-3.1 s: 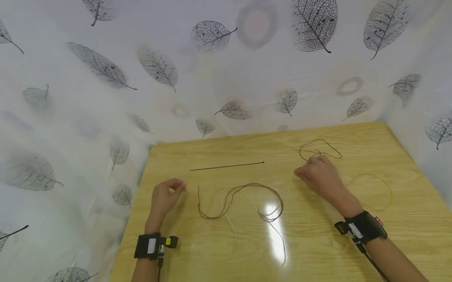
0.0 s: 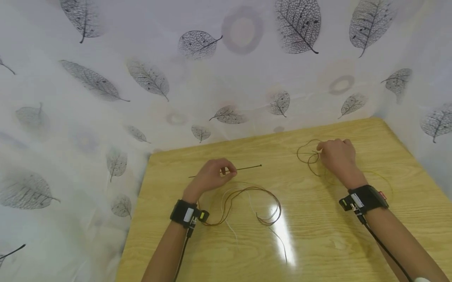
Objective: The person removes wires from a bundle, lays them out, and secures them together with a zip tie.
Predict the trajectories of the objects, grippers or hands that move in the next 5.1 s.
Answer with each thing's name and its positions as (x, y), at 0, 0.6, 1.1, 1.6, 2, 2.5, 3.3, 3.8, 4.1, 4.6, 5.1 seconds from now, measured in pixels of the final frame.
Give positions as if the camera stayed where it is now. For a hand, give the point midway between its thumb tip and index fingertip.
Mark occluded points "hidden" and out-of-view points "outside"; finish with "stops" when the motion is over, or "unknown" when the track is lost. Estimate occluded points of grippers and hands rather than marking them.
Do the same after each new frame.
dark brown wire: (314, 154) (303, 153) (287, 147) (276, 148) (252, 153) (237, 163) (236, 183) (238, 195) (239, 193) stops
left hand: (236, 175) (269, 160) (280, 157) (250, 157) (210, 166) (179, 180) (173, 199) (182, 205) (187, 207) (190, 207) (210, 183)
right hand: (322, 150) (306, 149) (287, 152) (286, 145) (293, 142) (296, 150) (295, 174) (288, 190) (283, 194) (282, 191) (322, 162)

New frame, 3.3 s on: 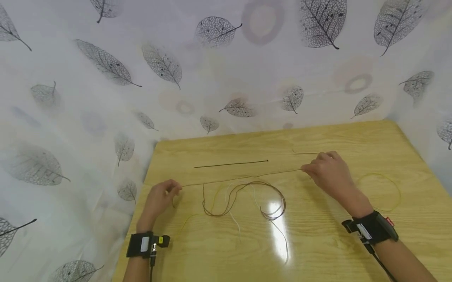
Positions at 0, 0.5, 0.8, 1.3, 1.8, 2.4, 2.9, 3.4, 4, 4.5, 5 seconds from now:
dark brown wire: (244, 177) (245, 188) (245, 187) stops
thin yellow wire: (363, 176) (363, 176) (363, 176) (363, 176) (363, 176) (318, 150) (306, 144) (284, 148) (256, 156) (245, 169) (245, 172)
left hand: (180, 188) (188, 195) (193, 198) (196, 197) (218, 175) (269, 159) (285, 147) (250, 150) (201, 164) (180, 178) (180, 185)
right hand: (304, 171) (295, 187) (291, 191) (290, 188) (333, 161) (306, 155) (293, 148) (300, 151) (303, 153) (306, 161) (311, 163)

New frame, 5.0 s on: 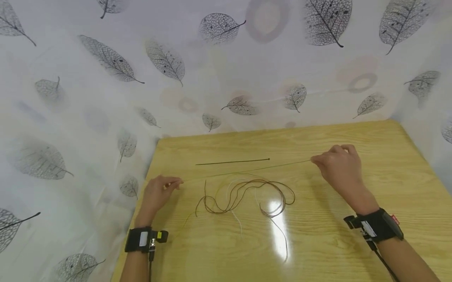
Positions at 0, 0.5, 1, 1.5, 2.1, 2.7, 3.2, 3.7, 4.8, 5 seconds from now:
thin yellow wire: (247, 170) (245, 183) (244, 176) stops
black zip tie: (233, 161) (233, 161) (233, 161) (233, 161) (233, 161) (236, 160) (235, 152) (238, 152) (231, 168) (233, 171)
left hand: (181, 182) (184, 191) (190, 196) (192, 193) (214, 166) (221, 168) (222, 170) (231, 167) (232, 175) (232, 174)
right hand: (313, 162) (305, 182) (300, 190) (296, 194) (283, 171) (270, 160) (268, 164) (259, 175) (261, 168) (259, 170)

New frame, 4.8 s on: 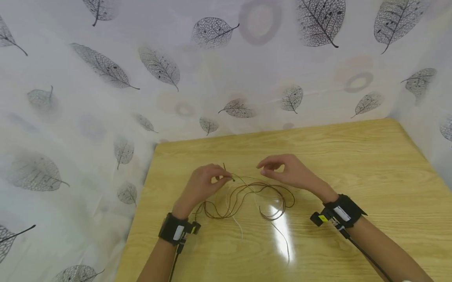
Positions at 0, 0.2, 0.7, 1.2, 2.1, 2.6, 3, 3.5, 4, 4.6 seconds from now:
black zip tie: (228, 172) (231, 175) (239, 182) (241, 190) (240, 193) (241, 190) (240, 186) (240, 181) (241, 170) (240, 170)
left hand: (230, 179) (230, 179) (238, 187) (240, 191) (240, 191) (237, 188) (235, 185) (236, 183) (241, 186) (239, 186)
right hand: (259, 171) (257, 173) (244, 185) (248, 206) (247, 204) (258, 185) (257, 174) (247, 165) (242, 162) (239, 157)

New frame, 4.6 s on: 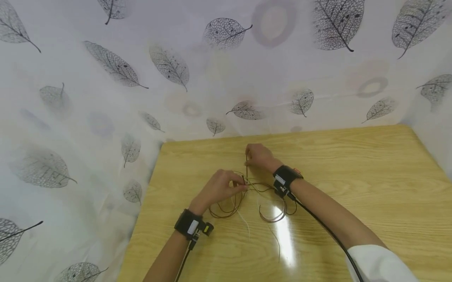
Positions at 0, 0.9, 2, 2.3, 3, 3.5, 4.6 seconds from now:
left hand: (246, 189) (246, 180) (246, 180) (246, 179) (244, 177) (243, 178) (245, 165)

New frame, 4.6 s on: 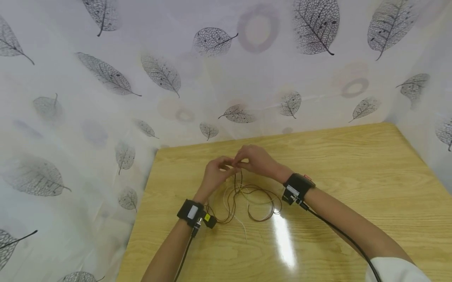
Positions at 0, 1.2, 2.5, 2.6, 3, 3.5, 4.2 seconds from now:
black zip tie: (238, 176) (240, 179) (248, 157) (250, 154) (251, 153) (252, 152) hidden
left hand: (237, 166) (240, 169) (246, 185) stops
right hand: (233, 167) (238, 161) (251, 127) (252, 124) (255, 118) (256, 115) unknown

